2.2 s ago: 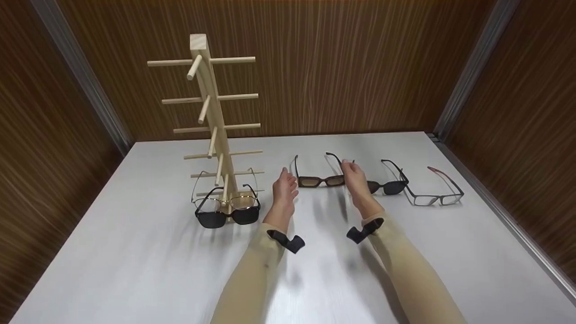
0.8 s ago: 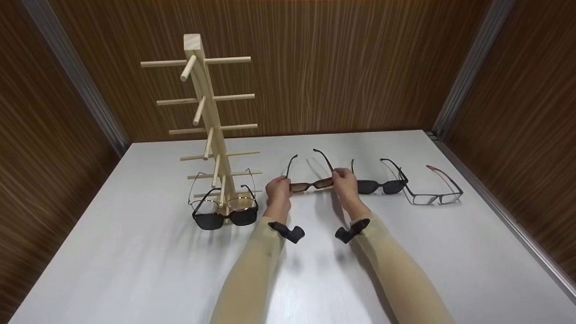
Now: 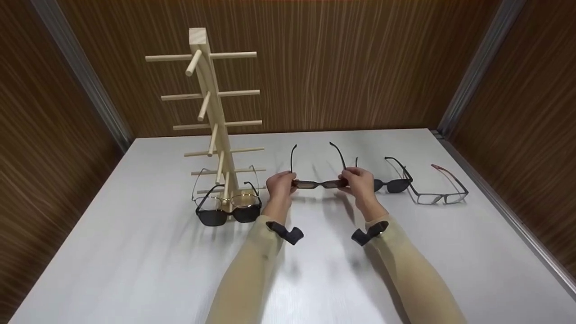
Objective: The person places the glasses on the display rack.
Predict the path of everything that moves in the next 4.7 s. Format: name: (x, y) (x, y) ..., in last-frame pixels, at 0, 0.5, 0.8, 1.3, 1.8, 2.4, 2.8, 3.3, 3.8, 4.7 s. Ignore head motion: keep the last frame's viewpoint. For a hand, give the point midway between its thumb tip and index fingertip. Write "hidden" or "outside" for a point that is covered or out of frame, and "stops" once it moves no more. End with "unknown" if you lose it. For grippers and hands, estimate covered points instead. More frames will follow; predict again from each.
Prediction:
brown tortoiseshell sunglasses: (320, 184) (324, 185) (324, 186) (326, 187) (334, 191) (334, 200) (334, 203) (327, 208) (303, 209) (258, 203)
left hand: (299, 171) (302, 172) (302, 173) (303, 173) (308, 175) (306, 180) (304, 183) (293, 188) (267, 190) (220, 182)
right hand: (348, 168) (353, 169) (353, 170) (356, 170) (364, 175) (364, 181) (364, 181) (358, 183) (336, 182) (292, 175)

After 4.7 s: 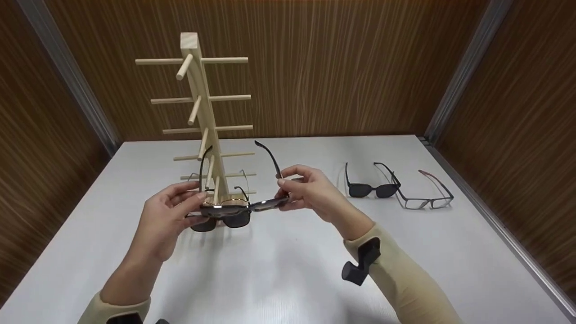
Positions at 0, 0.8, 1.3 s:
brown tortoiseshell sunglasses: (248, 208) (223, 194) (213, 181)
left hand: (210, 187) (191, 176) (184, 167)
right hand: (283, 179) (261, 172) (252, 165)

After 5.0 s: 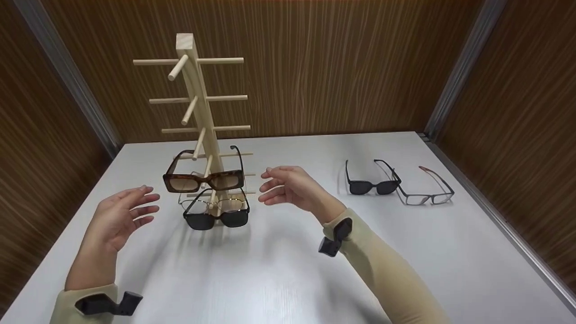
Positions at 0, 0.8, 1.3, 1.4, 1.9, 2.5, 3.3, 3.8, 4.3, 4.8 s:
left hand: (156, 187) (172, 215) (206, 228) (212, 232) (241, 239) (268, 237) (301, 218) (320, 207) (331, 194) (339, 180)
right hand: (268, 173) (296, 197) (307, 210) (310, 211) (325, 214) (346, 216) (377, 203) (408, 180) (415, 167) (407, 167)

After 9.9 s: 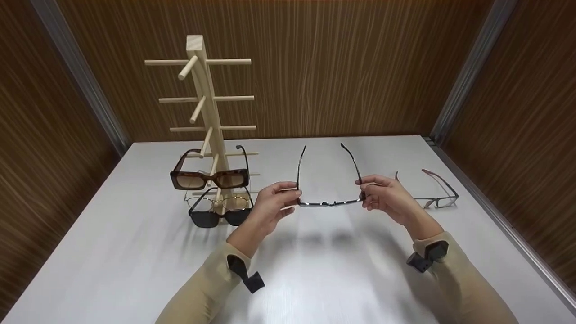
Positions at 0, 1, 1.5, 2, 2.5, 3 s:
black sunglasses: (329, 203) (325, 207) (310, 209) (288, 204) (267, 200) (243, 193)
left hand: (305, 188) (296, 190) (278, 190) (251, 186) (227, 179) (201, 172)
right hand: (363, 184) (359, 182) (346, 180) (326, 175) (307, 170) (284, 163)

